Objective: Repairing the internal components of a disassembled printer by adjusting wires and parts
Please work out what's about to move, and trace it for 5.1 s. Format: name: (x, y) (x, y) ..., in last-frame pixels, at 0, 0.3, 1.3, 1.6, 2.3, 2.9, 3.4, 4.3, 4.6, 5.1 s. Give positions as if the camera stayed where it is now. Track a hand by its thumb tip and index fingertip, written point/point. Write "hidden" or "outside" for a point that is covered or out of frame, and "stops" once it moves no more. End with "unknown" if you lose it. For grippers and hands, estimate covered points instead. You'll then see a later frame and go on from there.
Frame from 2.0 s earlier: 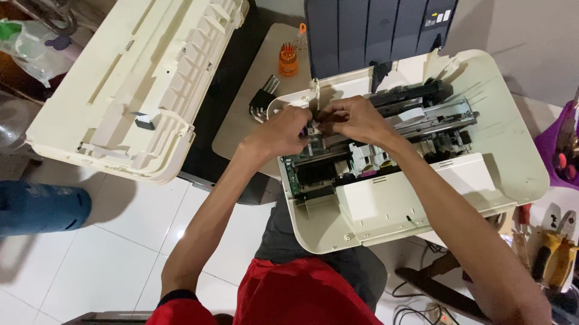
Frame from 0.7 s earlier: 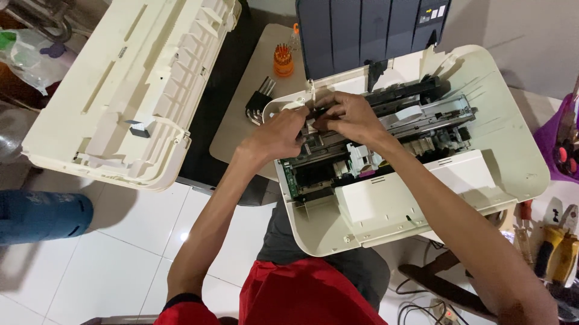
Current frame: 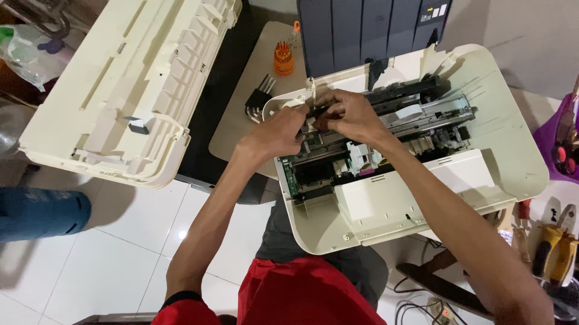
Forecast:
left hand: (300, 136)/(306, 105) (302, 136)/(306, 107) (302, 135)/(306, 103) (301, 138)/(305, 103) (304, 139)/(304, 114) (302, 139)/(306, 116) (305, 139)/(309, 103) (321, 162)/(304, 113) (316, 154)/(308, 109) (311, 153)/(308, 117)
right hand: (316, 125)/(314, 104) (316, 123)/(312, 108) (320, 123)/(312, 106) (319, 124)/(316, 106) (319, 125)/(317, 109) (328, 122)/(325, 110) (325, 128)/(326, 106) (319, 127)/(314, 121) stops

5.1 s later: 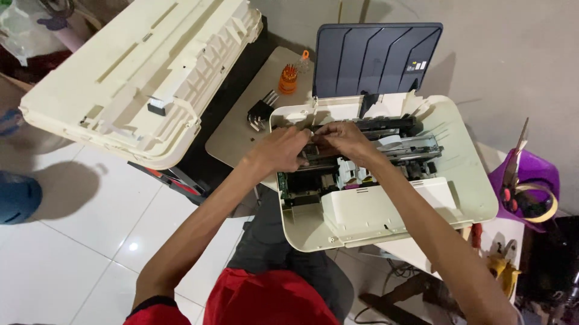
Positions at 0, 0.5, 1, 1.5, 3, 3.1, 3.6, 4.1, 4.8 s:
right hand: (318, 138)/(314, 132) (322, 133)/(314, 130) (320, 141)/(309, 134) (317, 137)/(310, 131) (315, 138)/(318, 124) (318, 139)/(319, 124) (329, 142)/(319, 124) (319, 135)/(309, 125) (318, 134)/(308, 127)

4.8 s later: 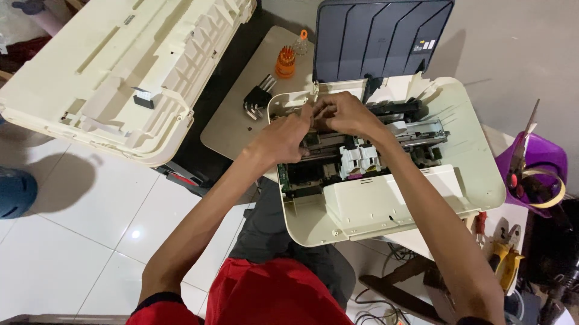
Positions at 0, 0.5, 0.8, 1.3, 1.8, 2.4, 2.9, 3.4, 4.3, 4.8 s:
open cream printer body with dark paper tray: (385, 161) (385, 161) (385, 161) (385, 161) (385, 161) (385, 161) (388, 160) (385, 156) (393, 150) (393, 150)
left hand: (310, 153)/(308, 106) (312, 156)/(311, 107) (312, 155)/(312, 107) (310, 156)/(313, 103) (305, 153)/(311, 112) (312, 119)/(324, 116) (289, 96)/(291, 87) (271, 111)/(273, 112) (304, 135)/(303, 131) (306, 137)/(305, 128)
right hand: (322, 122)/(310, 114) (336, 131)/(324, 114) (334, 132)/(324, 114) (328, 125)/(320, 109) (352, 141)/(351, 132) (390, 171)/(394, 168) (423, 197)/(396, 210) (440, 194)/(414, 203) (324, 166)/(334, 168) (322, 158)/(330, 170)

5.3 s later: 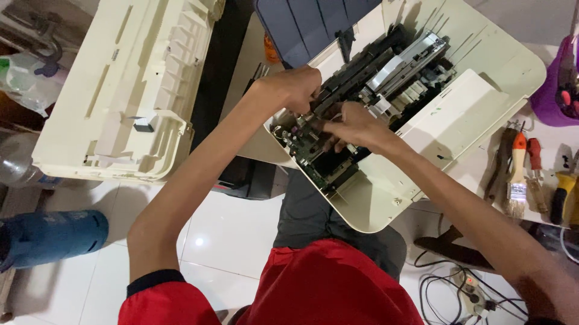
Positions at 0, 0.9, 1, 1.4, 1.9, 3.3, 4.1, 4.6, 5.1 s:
left hand: (302, 107)/(297, 102) (301, 110)/(303, 105) (301, 112)/(302, 104) (309, 113)/(303, 107) (304, 118)/(310, 112) (306, 116)/(300, 107) (305, 114)/(301, 101) (312, 119)/(303, 107) (313, 122)/(309, 111)
right hand: (310, 124)/(317, 129) (319, 128)/(317, 129) (317, 127)/(314, 128) (311, 120)/(324, 138) (316, 127)/(329, 131) (311, 126)/(311, 133) (306, 127)/(316, 122) (309, 128)/(316, 126) (313, 127)/(314, 129)

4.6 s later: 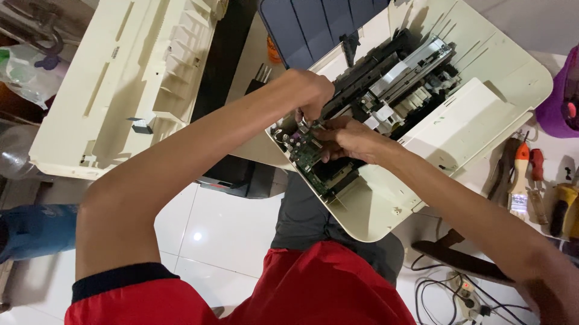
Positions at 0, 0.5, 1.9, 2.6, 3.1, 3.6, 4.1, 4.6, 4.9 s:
left hand: (314, 124)/(305, 111) (315, 127)/(312, 116) (307, 121)/(312, 113) (304, 118)/(314, 117) (309, 119)/(303, 116) (314, 113)/(315, 108) (324, 165)/(296, 130) (320, 162)/(299, 137) (320, 157)/(301, 139)
right hand: (311, 134)/(317, 131) (315, 133)/(316, 134) (317, 129)/(319, 130) (319, 133)/(321, 143) (322, 133)/(323, 137) (323, 131)/(324, 138) (332, 121)/(326, 114) (314, 113)/(313, 114) (314, 111)/(311, 113)

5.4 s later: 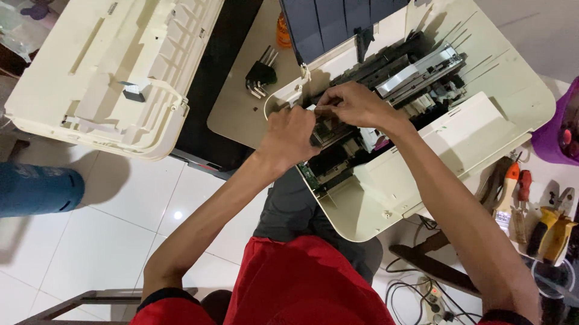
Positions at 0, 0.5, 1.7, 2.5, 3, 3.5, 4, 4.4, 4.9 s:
left hand: (316, 149)/(302, 134) (316, 150)/(300, 131) (316, 152)/(300, 136) (316, 150)/(299, 135) (316, 149)/(300, 134) (305, 145)/(299, 138) (308, 149)/(301, 136) (315, 154)/(304, 132) (319, 150)/(303, 127)
right hand: (327, 107)/(315, 104) (320, 104)/(318, 95) (314, 109)/(307, 97) (313, 109)/(305, 101) (315, 109)/(305, 105) (320, 108)/(302, 106) (324, 111)/(309, 110) (321, 112)/(312, 105) (317, 112)/(313, 100)

